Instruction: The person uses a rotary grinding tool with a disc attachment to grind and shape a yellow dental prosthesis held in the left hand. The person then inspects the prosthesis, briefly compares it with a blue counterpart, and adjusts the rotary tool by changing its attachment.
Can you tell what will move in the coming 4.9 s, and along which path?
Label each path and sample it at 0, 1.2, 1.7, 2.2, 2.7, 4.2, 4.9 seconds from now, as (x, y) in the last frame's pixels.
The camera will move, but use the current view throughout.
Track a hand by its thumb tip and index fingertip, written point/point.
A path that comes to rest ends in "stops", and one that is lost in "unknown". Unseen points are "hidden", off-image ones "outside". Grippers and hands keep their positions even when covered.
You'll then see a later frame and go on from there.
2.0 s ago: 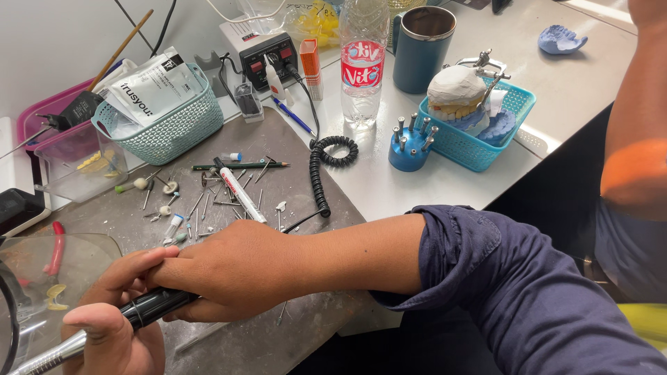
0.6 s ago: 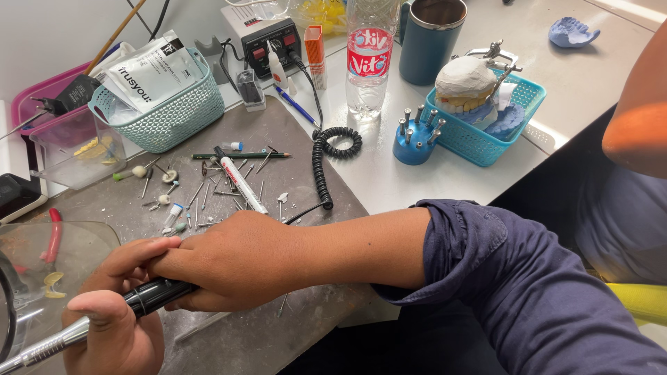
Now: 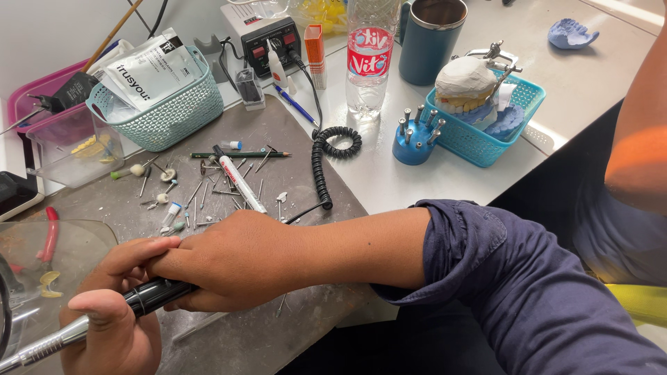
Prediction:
black and silver rotary handpiece: (139, 300) hidden (176, 313) (178, 308) (180, 302) (188, 320) (184, 319)
left hand: (79, 301)/(162, 249) (198, 292)/(199, 277) (155, 304)/(166, 286) (162, 281)/(173, 261) (161, 294)/(176, 273) (145, 318)/(169, 327) (126, 305)/(177, 316)
right hand: (173, 313)/(163, 281) (202, 325)/(172, 323) (199, 308)/(162, 302) (195, 299)/(172, 293) (201, 298)/(170, 294) (198, 349)/(167, 313) (197, 338)/(172, 311)

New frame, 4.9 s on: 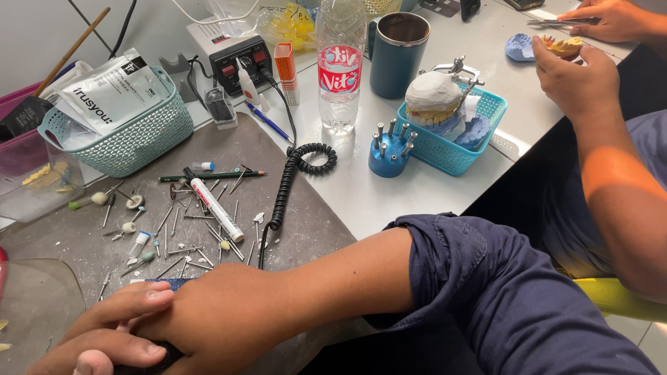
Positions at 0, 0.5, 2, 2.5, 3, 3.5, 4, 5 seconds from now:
black and silver rotary handpiece: (156, 357) (114, 352) (117, 349) (115, 348) (113, 348) (114, 348) (115, 347) (118, 344)
left hand: (88, 349)/(149, 355) (52, 324)/(140, 323) (47, 325)/(136, 318) (48, 324)/(139, 317) (45, 325)/(139, 317) (51, 328)/(142, 316) stops
right hand: outside/(141, 350) (147, 343)/(150, 314) (152, 355)/(157, 314) (152, 356)/(160, 316) (152, 356)/(159, 314) (153, 358)/(155, 317) (152, 357)/(152, 318) (156, 357)/(160, 313)

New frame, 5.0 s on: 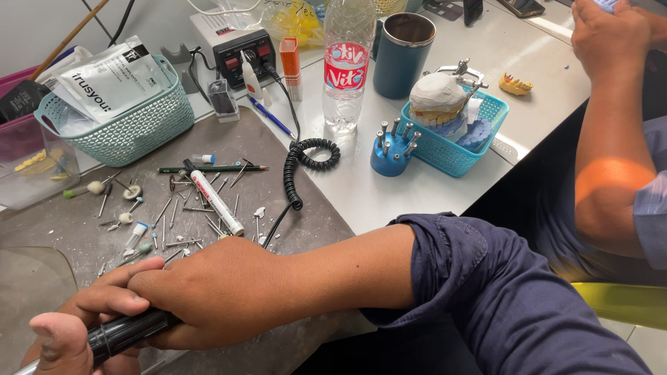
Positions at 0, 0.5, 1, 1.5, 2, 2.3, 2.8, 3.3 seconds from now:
right hand: (151, 351)/(155, 306) (150, 351)/(148, 309) (150, 351)/(148, 307) (150, 350)/(147, 306) (149, 351)/(145, 308) (149, 350)/(140, 310) (150, 351)/(144, 310) (149, 352)/(147, 307)

